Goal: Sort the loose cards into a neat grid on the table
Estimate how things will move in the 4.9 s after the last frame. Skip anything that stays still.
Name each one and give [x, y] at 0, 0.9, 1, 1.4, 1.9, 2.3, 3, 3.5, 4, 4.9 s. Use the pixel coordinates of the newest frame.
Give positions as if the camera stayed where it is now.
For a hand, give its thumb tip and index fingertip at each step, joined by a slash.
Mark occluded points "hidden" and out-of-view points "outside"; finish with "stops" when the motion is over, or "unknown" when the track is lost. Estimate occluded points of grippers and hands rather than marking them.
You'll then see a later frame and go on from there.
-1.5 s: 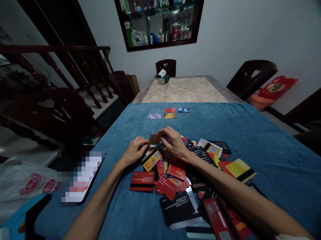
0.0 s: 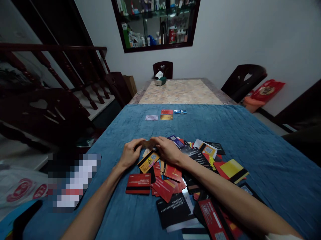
beige printed card: [149, 143] [147, 135] [151, 134] [164, 130] [166, 123] stops
left hand: [141, 145]/[146, 141] [144, 141]/[145, 130] [146, 140]/[148, 128] [159, 134]/[162, 128] [161, 126]/[163, 123] [161, 125]/[163, 125] [161, 125]/[163, 126] [160, 129]/[165, 128] [166, 137]/[172, 132] [171, 150]/[175, 146]
right hand: [157, 147]/[149, 140] [155, 139]/[153, 134] [157, 139]/[156, 132] [170, 134]/[170, 130] [170, 126]/[171, 124] [169, 127]/[171, 124] [169, 126]/[170, 124] [169, 126]/[170, 123] [173, 131]/[172, 128] [180, 152]/[177, 146]

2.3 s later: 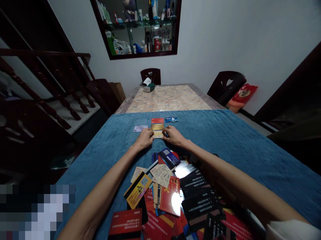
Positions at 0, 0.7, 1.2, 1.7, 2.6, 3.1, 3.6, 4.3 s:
left hand: [153, 137]/[154, 137] [152, 137]/[154, 138] [152, 143]/[156, 140] [159, 152]/[165, 146] [166, 170]/[170, 164] [160, 156]/[166, 156] [158, 155]/[166, 152] [158, 155]/[166, 150]
right hand: [161, 138]/[163, 135] [161, 138]/[162, 135] [162, 138]/[162, 134] [166, 145]/[164, 140] [176, 171]/[172, 164] [180, 159]/[172, 161] [184, 160]/[172, 156] [185, 159]/[170, 151]

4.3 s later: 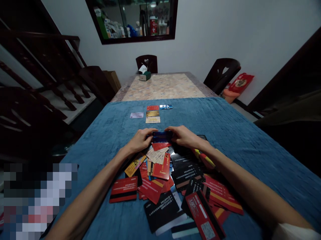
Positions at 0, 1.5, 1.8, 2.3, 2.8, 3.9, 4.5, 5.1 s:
dark blue card: [162, 136] [166, 124] [168, 119] [168, 112] [166, 111] [167, 111] stops
left hand: [151, 137]/[159, 132] [158, 130]/[161, 118] [160, 125]/[164, 114] [162, 117]/[163, 112] [161, 116]/[162, 114] [163, 115]/[164, 115] [149, 130]/[152, 127] [128, 153]/[131, 149]
right hand: [175, 139]/[163, 133] [176, 129]/[170, 120] [176, 125]/[172, 116] [173, 118]/[171, 111] [172, 116]/[170, 109] [171, 114]/[171, 112] [167, 118]/[165, 114] [145, 153]/[139, 150]

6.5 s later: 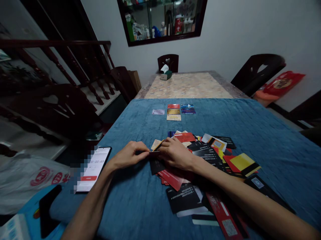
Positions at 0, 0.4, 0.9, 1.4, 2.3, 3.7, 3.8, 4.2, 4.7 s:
red card with black stripe: [155, 153] [155, 150] [153, 150] [152, 146] [155, 140] [157, 118] [157, 117] [158, 115] [158, 114]
left hand: [149, 155]/[151, 158] [148, 151]/[154, 151] [147, 149]/[154, 147] [148, 146]/[152, 144] [151, 145]/[151, 134] [152, 124]/[155, 118] [153, 124]/[154, 117] [153, 121]/[154, 117] [153, 120]/[153, 117]
right hand: [159, 157]/[157, 155] [161, 152]/[160, 152] [162, 151]/[156, 145] [162, 148]/[154, 141] [165, 142]/[159, 134] [162, 124]/[162, 119] [161, 123]/[162, 118] [160, 121]/[162, 117] [160, 120]/[162, 117]

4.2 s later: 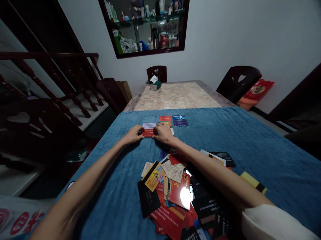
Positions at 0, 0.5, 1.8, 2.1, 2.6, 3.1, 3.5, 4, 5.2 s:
red card with black stripe: [148, 133] [149, 132] [154, 137] stops
beige printed card: [174, 172] [174, 172] [174, 172] [174, 172] [174, 172] [175, 172] [178, 174] [182, 172] [183, 153]
left hand: [144, 137]/[145, 132] [143, 137]/[144, 133] [145, 136]/[146, 134] [154, 140]/[155, 137] [174, 161]/[172, 158] [175, 175]/[169, 171] [177, 179]/[175, 173] [169, 175]/[169, 183] [173, 158]/[178, 154]
right hand: [152, 137]/[154, 132] [152, 136]/[154, 133] [161, 135]/[160, 132] [169, 142]/[167, 139] [179, 166]/[176, 161] [182, 174]/[176, 166] [186, 176]/[177, 166] [189, 172]/[185, 175] [187, 152]/[178, 148]

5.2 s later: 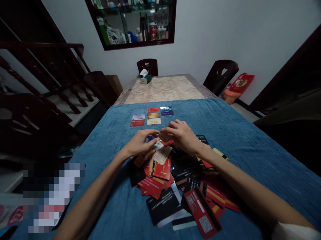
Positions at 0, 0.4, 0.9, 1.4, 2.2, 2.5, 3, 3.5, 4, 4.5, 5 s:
beige printed card: [165, 137] [162, 138] [159, 138] [158, 135] [159, 133] [159, 134] [152, 119] stops
left hand: [156, 140]/[160, 137] [159, 141]/[163, 138] [153, 138]/[156, 138] [153, 136]/[155, 133] [153, 138]/[155, 129] [153, 139]/[155, 129] [147, 125]/[149, 119] [149, 124]/[150, 120] [149, 125]/[149, 124] stops
right hand: [167, 135]/[160, 132] [162, 138]/[160, 137] [166, 140]/[161, 133] [165, 136]/[161, 129] [166, 137]/[165, 129] [164, 140]/[164, 130] [158, 125]/[157, 118] [157, 125]/[158, 120] [157, 125]/[158, 122] [158, 123]/[158, 122] [159, 122]/[158, 121]

